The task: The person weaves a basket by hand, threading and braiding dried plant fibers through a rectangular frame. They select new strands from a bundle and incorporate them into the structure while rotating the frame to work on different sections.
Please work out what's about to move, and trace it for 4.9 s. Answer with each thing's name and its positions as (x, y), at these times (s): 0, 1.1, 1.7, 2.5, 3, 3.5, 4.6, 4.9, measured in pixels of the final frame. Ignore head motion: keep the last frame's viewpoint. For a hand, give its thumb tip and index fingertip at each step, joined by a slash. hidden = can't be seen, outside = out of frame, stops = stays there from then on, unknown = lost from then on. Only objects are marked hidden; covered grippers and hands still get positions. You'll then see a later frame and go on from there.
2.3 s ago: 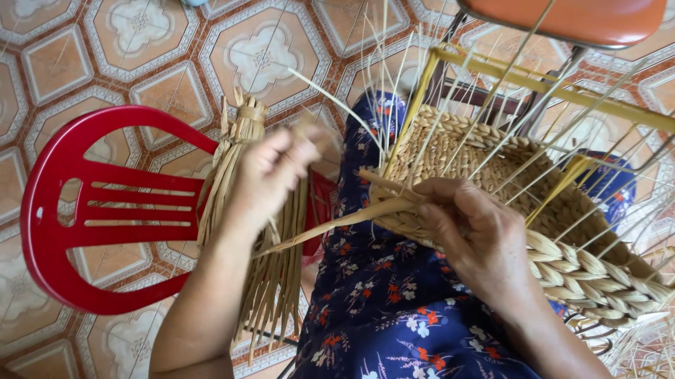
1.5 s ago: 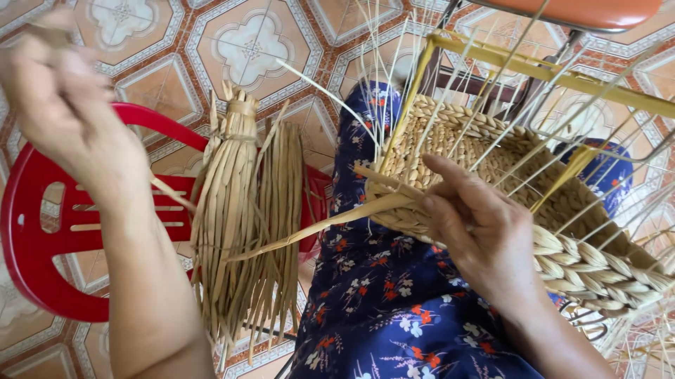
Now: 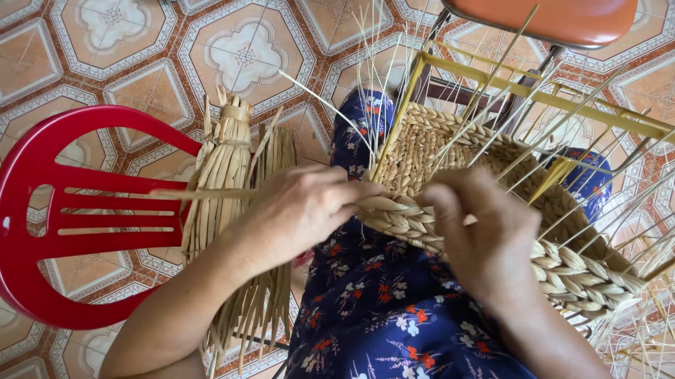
woven basket on yellow wire frame: (512, 189) (512, 194) (507, 193) (571, 197) (540, 135) (469, 150) (480, 156) (481, 155)
dried fiber strand: (258, 194) (348, 124) (295, 167) (386, 97) hidden hidden hidden hidden
left hand: (356, 202)/(369, 184) (340, 156)/(357, 164) (358, 233)/(345, 192) (384, 180)/(390, 179) (326, 78)/(341, 78) (321, 131)/(317, 125) (636, 288)/(647, 274) (647, 234)/(632, 229)
right hand: (428, 188)/(432, 181) (387, 180)/(383, 178) (391, 190)/(392, 156) (435, 183)/(460, 157) outside (631, 250)/(643, 226) (622, 251)/(630, 247) (622, 250)/(628, 245)

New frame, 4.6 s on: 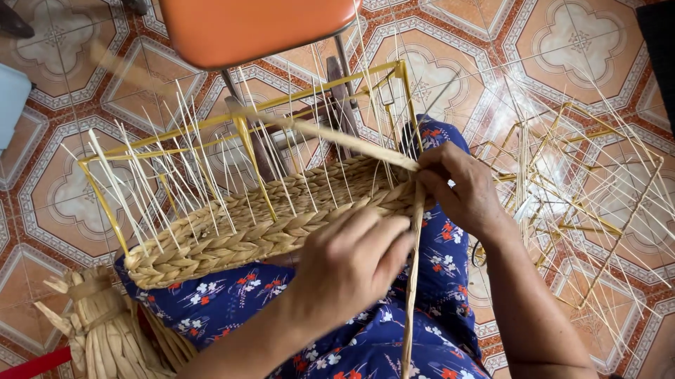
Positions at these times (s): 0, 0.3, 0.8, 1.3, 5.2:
woven basket on yellow wire frame: (269, 189) (265, 191) (264, 190) (262, 187) (305, 181)
left hand: (405, 231)/(402, 215) (413, 158)/(410, 156) (391, 201)/(382, 171) (404, 218)/(406, 200) (67, 342)/(48, 343)
right hand: (423, 172)/(424, 166) (426, 169)/(425, 162) (411, 176)/(405, 176) (430, 157)/(426, 151) (451, 163)/(435, 164)

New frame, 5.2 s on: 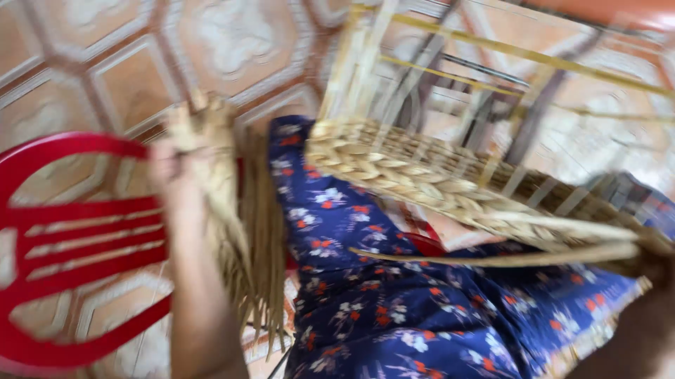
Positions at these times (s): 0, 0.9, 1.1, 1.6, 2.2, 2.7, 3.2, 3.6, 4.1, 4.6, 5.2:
woven basket on yellow wire frame: (475, 158) (496, 147) (494, 146) (488, 147) (493, 148) (497, 149) (496, 150) (488, 148) (481, 150) (486, 148) (491, 151)
dried fiber strand: (216, 200) (489, 212) (488, 205) (499, 179) (539, 84) outside (472, 228) (455, 204) (471, 92) (412, 138) (489, 211)
left hand: (195, 150)/(185, 140) (629, 238)/(624, 233) (621, 244)/(624, 229) (590, 253)/(624, 221) (652, 237)/(636, 212) (642, 227)/(626, 230) (576, 250)/(591, 238) (541, 218)/(567, 204) (551, 204)/(553, 191) (612, 227)/(632, 163) (516, 230)/(508, 199)
right hand: outside/(655, 238) (638, 261)/(649, 261) (628, 266)/(642, 268) (637, 224)/(645, 221) (607, 227)/(616, 218) (626, 220)/(626, 211) (598, 214)/(606, 211) (638, 220)/(645, 206) (587, 213)/(595, 199) (568, 213)/(569, 197) (582, 217)/(593, 203)

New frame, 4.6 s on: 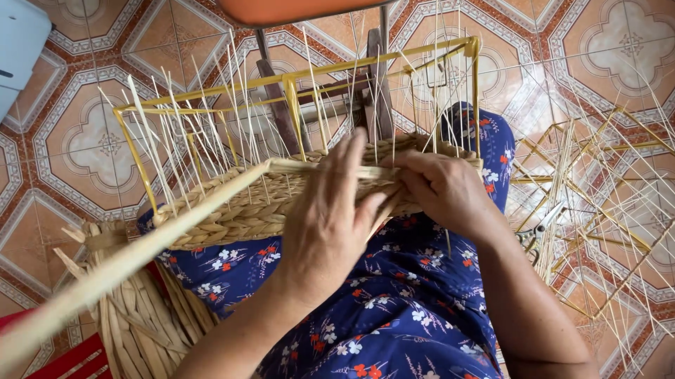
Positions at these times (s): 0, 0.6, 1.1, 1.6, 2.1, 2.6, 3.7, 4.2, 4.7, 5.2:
dried fiber strand: (237, 184) (344, 206) (326, 246) (329, 267) (302, 206) (221, 137) (265, 222) (253, 230) (364, 83) (320, 235)
left hand: (387, 189)/(359, 138) (372, 209)/(351, 188) (377, 163)/(380, 164) (353, 195)/(336, 166) (341, 211)/(347, 180) (348, 192)/(339, 174) (329, 206)/(298, 194) (332, 184)/(317, 168) (353, 172)/(349, 173) (308, 201)/(290, 196)
right hand: (401, 175)/(394, 162) (401, 177)/(401, 162) (398, 169)/(396, 155) (384, 175)/(378, 163) (399, 160)/(394, 147) (366, 176)/(365, 163) (363, 167)/(366, 157) (345, 190)/(343, 169) (366, 168)/(364, 159) (353, 181)/(351, 170)

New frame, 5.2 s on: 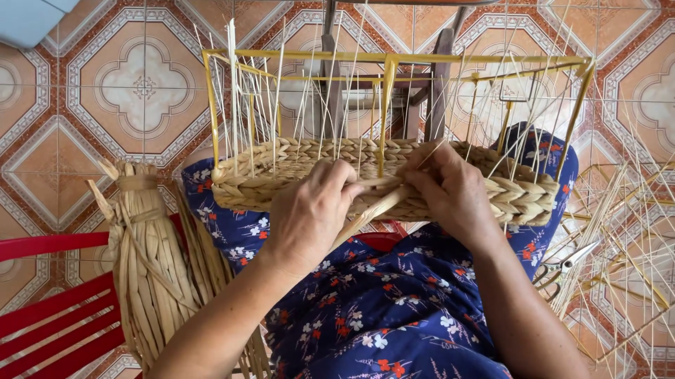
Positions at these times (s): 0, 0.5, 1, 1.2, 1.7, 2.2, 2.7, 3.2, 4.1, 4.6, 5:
woven basket on yellow wire frame: (385, 147) (384, 142) (385, 141) (387, 140) (377, 140) (389, 153) (395, 155) stops
dried fiber strand: (353, 224) (347, 249) (347, 249) (347, 249) (347, 249) (347, 249) (347, 249) hidden hidden hidden hidden
dried fiber strand: hidden hidden hidden hidden (169, 256) (207, 257) (306, 240) (306, 224) (267, 228) (407, 87) (422, 70)
left hand: (363, 188)/(347, 179) (131, 219)/(119, 207) (185, 260)/(190, 259) (187, 253)/(185, 253) (183, 250)/(174, 246) (218, 237)/(238, 229) (362, 235)/(360, 222) (417, 198)/(408, 193) (371, 197)/(383, 187) (385, 210)/(389, 187) (386, 155)/(383, 104)
right hand: (410, 178)/(411, 167) (509, 187)/(505, 176) (537, 199)/(514, 204) (533, 201)/(510, 208) (518, 198)/(499, 203) (443, 228)/(436, 215) (438, 215)/(436, 198) (448, 210)/(458, 206) (438, 175)/(436, 168) (411, 180)/(417, 168) (403, 165)/(406, 166)

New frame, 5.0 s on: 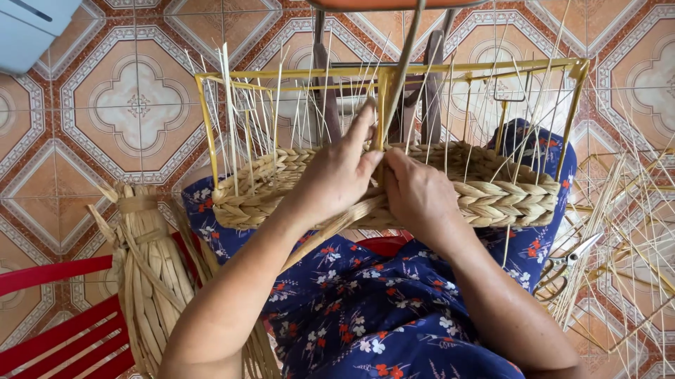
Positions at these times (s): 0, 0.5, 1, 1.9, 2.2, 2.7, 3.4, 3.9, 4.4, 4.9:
dried fiber strand: (403, 68) (361, 134) (249, 216) (248, 141) (348, 84) (270, 215) (244, 104) (261, 118) (219, 200) (189, 142)
left hand: (373, 155)/(367, 105) (317, 178)/(325, 173) (256, 239)/(254, 248) (359, 194)/(347, 192) (357, 167)/(367, 174) (310, 192)/(303, 181) (327, 191)/(318, 174) (352, 195)/(353, 190) (312, 223)/(305, 183) (311, 196)/(292, 179)
right hand: (391, 164)/(394, 165) (405, 173)/(398, 154) (425, 174)/(418, 162) (369, 183)/(372, 169) (385, 177)/(382, 160) (365, 179)/(361, 171) (347, 181)/(347, 172) (352, 169)/(354, 167) (345, 172)/(351, 160) (320, 185)/(323, 171)

